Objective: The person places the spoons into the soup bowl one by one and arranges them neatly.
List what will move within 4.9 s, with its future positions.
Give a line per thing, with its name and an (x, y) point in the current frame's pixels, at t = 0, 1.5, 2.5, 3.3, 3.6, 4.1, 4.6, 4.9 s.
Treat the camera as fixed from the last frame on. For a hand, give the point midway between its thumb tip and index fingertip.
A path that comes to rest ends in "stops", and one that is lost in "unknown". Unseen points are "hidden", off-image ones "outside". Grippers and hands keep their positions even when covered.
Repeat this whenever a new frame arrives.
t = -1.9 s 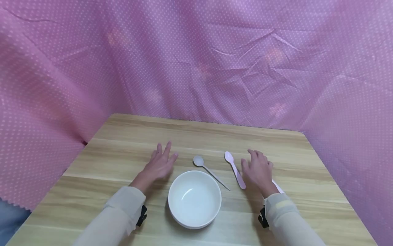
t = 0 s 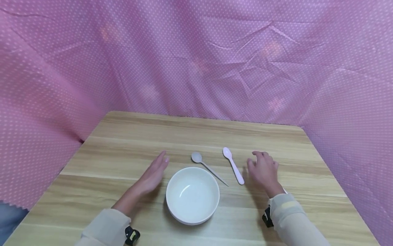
left hand: (163, 153) (168, 167) (168, 173) (170, 176) (170, 177) stops
right hand: (248, 155) (253, 156) (254, 157) stops

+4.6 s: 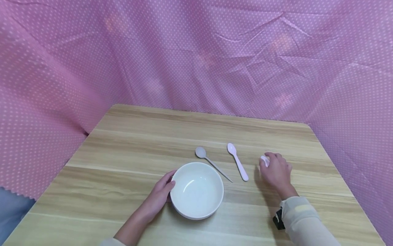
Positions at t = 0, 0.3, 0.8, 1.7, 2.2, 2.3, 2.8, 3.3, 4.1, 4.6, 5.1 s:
long pale pink plastic spoon: (266, 161) (266, 161) (266, 161) (266, 161) (266, 161) (266, 161) (266, 161) (266, 161) (266, 161) (267, 172) (268, 173)
right hand: (261, 156) (261, 156) (265, 157) (278, 167) (283, 173) (284, 173) (285, 178) (285, 181) (284, 184) stops

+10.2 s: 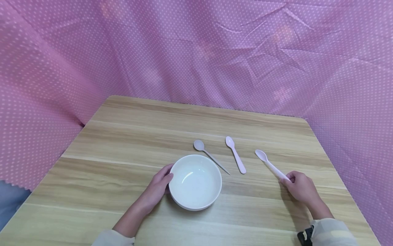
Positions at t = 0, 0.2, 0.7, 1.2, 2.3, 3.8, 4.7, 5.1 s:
long pale pink plastic spoon: (273, 167) (273, 167) (273, 166) (274, 165) (275, 164) (278, 161) stops
right hand: (280, 181) (280, 180) (281, 179) (282, 178) (283, 174) (287, 169) (288, 166) (289, 165)

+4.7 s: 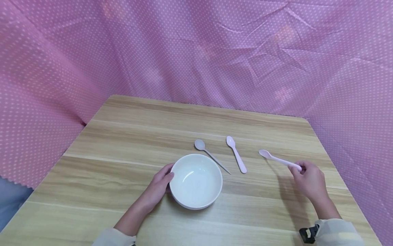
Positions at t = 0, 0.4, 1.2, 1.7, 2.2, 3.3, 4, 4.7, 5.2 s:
long pale pink plastic spoon: (279, 160) (281, 160) (281, 159) (281, 160) (282, 159) (276, 154) (275, 152) (271, 153) (269, 153)
right hand: (289, 166) (290, 165) (290, 162) (290, 161) (290, 159) (285, 154) (283, 152) (280, 153) (279, 154)

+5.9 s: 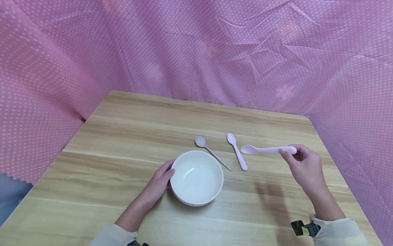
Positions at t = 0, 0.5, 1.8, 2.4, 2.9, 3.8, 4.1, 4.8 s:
long pale pink plastic spoon: (268, 150) (266, 150) (259, 153) (253, 154) (248, 155) (242, 158) (239, 159) (234, 161)
right hand: (280, 150) (278, 150) (271, 152) (265, 153) (261, 153) (253, 155) (250, 156) (244, 158)

